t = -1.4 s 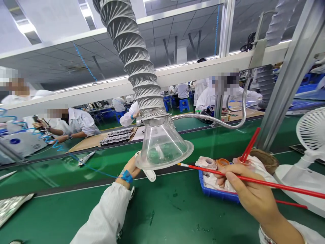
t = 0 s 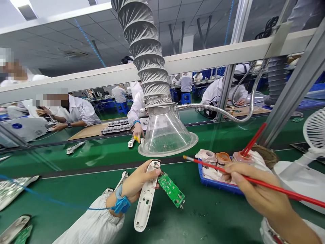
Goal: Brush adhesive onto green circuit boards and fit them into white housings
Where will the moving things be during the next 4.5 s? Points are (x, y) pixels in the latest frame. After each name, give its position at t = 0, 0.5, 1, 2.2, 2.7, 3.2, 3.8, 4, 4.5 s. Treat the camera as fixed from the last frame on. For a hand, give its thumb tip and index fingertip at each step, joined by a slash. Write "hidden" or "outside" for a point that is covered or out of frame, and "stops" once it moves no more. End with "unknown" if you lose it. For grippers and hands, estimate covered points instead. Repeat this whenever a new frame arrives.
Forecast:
red-handled brush: (251, 180) (300, 180) (199, 163) (228, 176) (222, 179) stops
white plastic housing: (147, 197) (158, 205) (174, 182) (167, 180) (176, 183) (170, 179) (169, 178) (169, 178) (170, 181)
green circuit board with display: (171, 190) (181, 193) (197, 180) (187, 176) (196, 184) (185, 179) (185, 185) (182, 186) (179, 186)
left hand: (162, 170)/(159, 167) (157, 171)/(163, 165) (170, 158)/(166, 144) (160, 155)/(159, 145) (178, 161)/(175, 154) (171, 159)/(169, 153) (171, 162)/(168, 154) (170, 162)/(167, 155) (169, 163)/(164, 150)
right hand: (231, 173)/(225, 172) (263, 169)/(251, 170) (192, 168)/(197, 178) (233, 175)/(231, 175) (195, 179)/(188, 179) (183, 185)/(184, 169) (183, 182)/(183, 171) (180, 186)/(182, 173) (179, 193)/(179, 175)

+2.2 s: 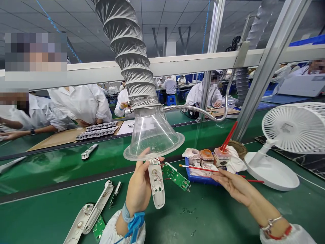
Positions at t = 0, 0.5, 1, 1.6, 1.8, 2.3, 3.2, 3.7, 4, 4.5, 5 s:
white plastic housing: (156, 183) (165, 185) (160, 182) (159, 180) (158, 181) (160, 184) (161, 184) (163, 191) (163, 191) (164, 197) (167, 200)
green circuit board with display: (176, 176) (185, 183) (175, 179) (174, 185) (172, 187) (169, 188) (172, 184) (168, 186) (169, 192) (169, 196) (170, 192)
left hand: (149, 158)/(147, 148) (166, 163)/(164, 155) (160, 161)/(157, 155) (160, 164)/(157, 157) (159, 164)/(155, 157) (158, 165)/(152, 152) (162, 165)/(156, 154) (164, 167)/(158, 159) (165, 167)/(160, 160) (166, 167)/(162, 158) (168, 173)/(162, 159)
right hand: (215, 169)/(214, 170) (184, 178)/(177, 179) (173, 186)/(173, 170) (173, 183)/(172, 171) (170, 187)/(171, 174) (169, 195)/(169, 177) (173, 190)/(171, 173) (176, 190)/(169, 177) (174, 192)/(169, 179) (178, 196)/(165, 185) (177, 192)/(173, 182)

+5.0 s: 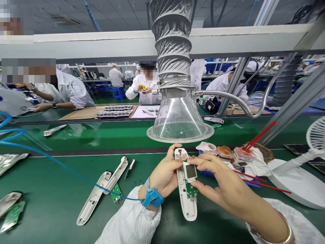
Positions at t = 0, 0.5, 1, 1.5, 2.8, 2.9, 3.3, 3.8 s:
white plastic housing: (185, 184) (188, 185) (188, 180) (190, 181) (186, 181) (186, 182) (186, 174) (185, 172)
green circuit board with display: (190, 178) (190, 173) (193, 172) (192, 174) (186, 172) (187, 172) (186, 168) (185, 167)
left hand: (189, 160)/(181, 145) (187, 158)/(180, 145) (181, 153)/(182, 144) (182, 153)/(184, 145) (193, 161)/(181, 143) stops
right hand: (197, 180)/(195, 169) (196, 174)/(198, 169) (200, 175)/(199, 172) (199, 177)/(194, 168) (194, 173)/(193, 168) (194, 174)/(194, 171) (191, 177)/(193, 157) (184, 178)/(182, 184)

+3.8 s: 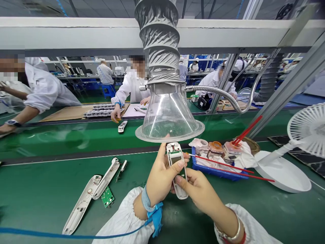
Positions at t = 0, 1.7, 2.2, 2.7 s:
right hand: (176, 177)/(174, 183) (220, 175)/(216, 181) (232, 161)/(230, 166) (229, 155)/(226, 156)

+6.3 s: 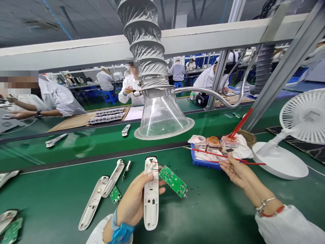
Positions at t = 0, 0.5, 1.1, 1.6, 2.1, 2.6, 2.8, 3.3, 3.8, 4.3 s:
white plastic housing: (151, 193) (164, 181) (170, 170) (172, 170) (175, 176) (176, 180) (176, 182) (177, 186) (175, 181) (172, 174)
green circuit board with display: (173, 182) (188, 185) (180, 181) (181, 174) (179, 174) (177, 173) (177, 175) (177, 179) (174, 174) (171, 169)
left hand: (153, 172)/(158, 169) (174, 169)/(178, 171) (171, 165)/(180, 165) (176, 173)/(186, 165) (173, 170)/(163, 151) unknown

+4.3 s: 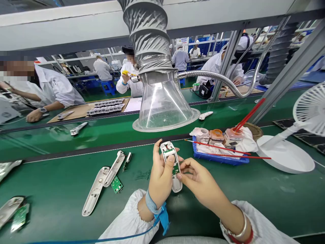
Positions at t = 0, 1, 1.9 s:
white plastic housing: (172, 167) (179, 175) (177, 167)
left hand: (171, 154)/(162, 140) (181, 156)/(173, 142) (183, 156)/(175, 143)
right hand: (177, 175)/(180, 171) (174, 175)/(174, 174) (171, 167)/(171, 166)

